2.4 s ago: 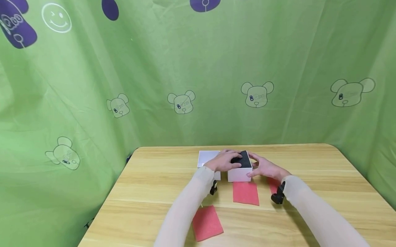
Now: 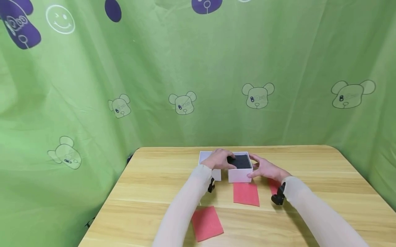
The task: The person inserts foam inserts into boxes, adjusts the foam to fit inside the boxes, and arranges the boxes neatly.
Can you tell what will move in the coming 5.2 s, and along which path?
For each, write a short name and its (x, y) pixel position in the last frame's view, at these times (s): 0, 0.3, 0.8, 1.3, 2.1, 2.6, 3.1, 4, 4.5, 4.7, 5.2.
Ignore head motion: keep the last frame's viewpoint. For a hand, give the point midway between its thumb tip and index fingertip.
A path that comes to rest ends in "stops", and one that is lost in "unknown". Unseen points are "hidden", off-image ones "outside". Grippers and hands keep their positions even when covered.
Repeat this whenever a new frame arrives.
left hand: (245, 162) (245, 163) (245, 163) (244, 162) (231, 158) (217, 156) (214, 158) (214, 160) stops

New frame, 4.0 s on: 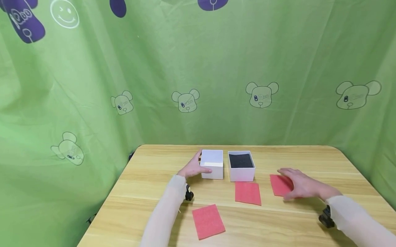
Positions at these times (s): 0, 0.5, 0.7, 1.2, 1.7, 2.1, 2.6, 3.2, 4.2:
red foam square: (282, 185) (282, 185) (282, 185) (282, 186) (281, 184) (277, 182) (273, 177) (267, 167) (236, 156)
right hand: (288, 183) (290, 185) (291, 185) (291, 184) (290, 184) (286, 181) (282, 177) (276, 166) (248, 156)

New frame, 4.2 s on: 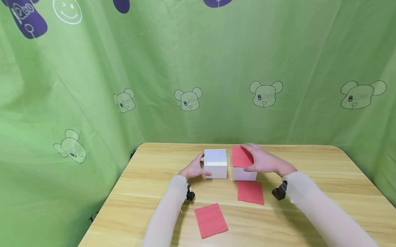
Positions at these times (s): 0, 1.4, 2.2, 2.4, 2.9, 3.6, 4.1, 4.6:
red foam square: (243, 156) (218, 156) (214, 156) stops
right hand: (251, 156) (227, 155) (223, 156) (222, 157) stops

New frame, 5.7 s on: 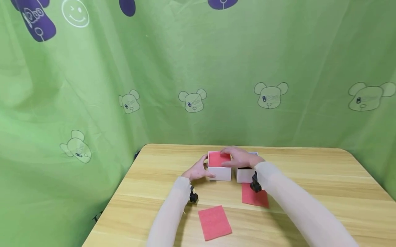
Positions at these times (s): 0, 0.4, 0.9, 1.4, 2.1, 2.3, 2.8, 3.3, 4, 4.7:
right hand: (229, 159) (230, 160) (233, 160) (235, 162) (235, 163) (238, 161) (258, 158) (271, 176) (269, 193) (266, 194)

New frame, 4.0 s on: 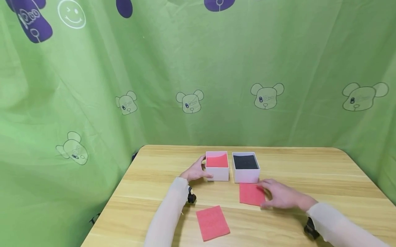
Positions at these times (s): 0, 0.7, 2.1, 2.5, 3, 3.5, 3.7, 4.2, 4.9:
red foam square: (252, 195) (252, 195) (253, 197) (250, 193) (242, 181) (235, 169) (231, 166) (223, 160) (218, 159)
right hand: (266, 192) (263, 194) (262, 194) (259, 191) (252, 180) (245, 168) (241, 165) (234, 159) (229, 158)

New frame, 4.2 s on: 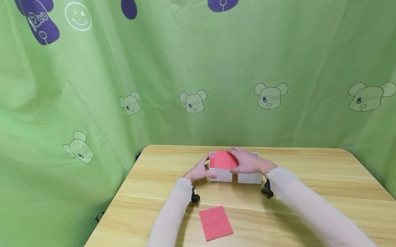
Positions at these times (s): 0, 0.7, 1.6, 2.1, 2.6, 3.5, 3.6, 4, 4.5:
red foam square: (226, 160) (221, 159) (220, 159) stops
right hand: (237, 159) (232, 158) (229, 158) (224, 158) (224, 159) (224, 162) (224, 161) (225, 162) (229, 163)

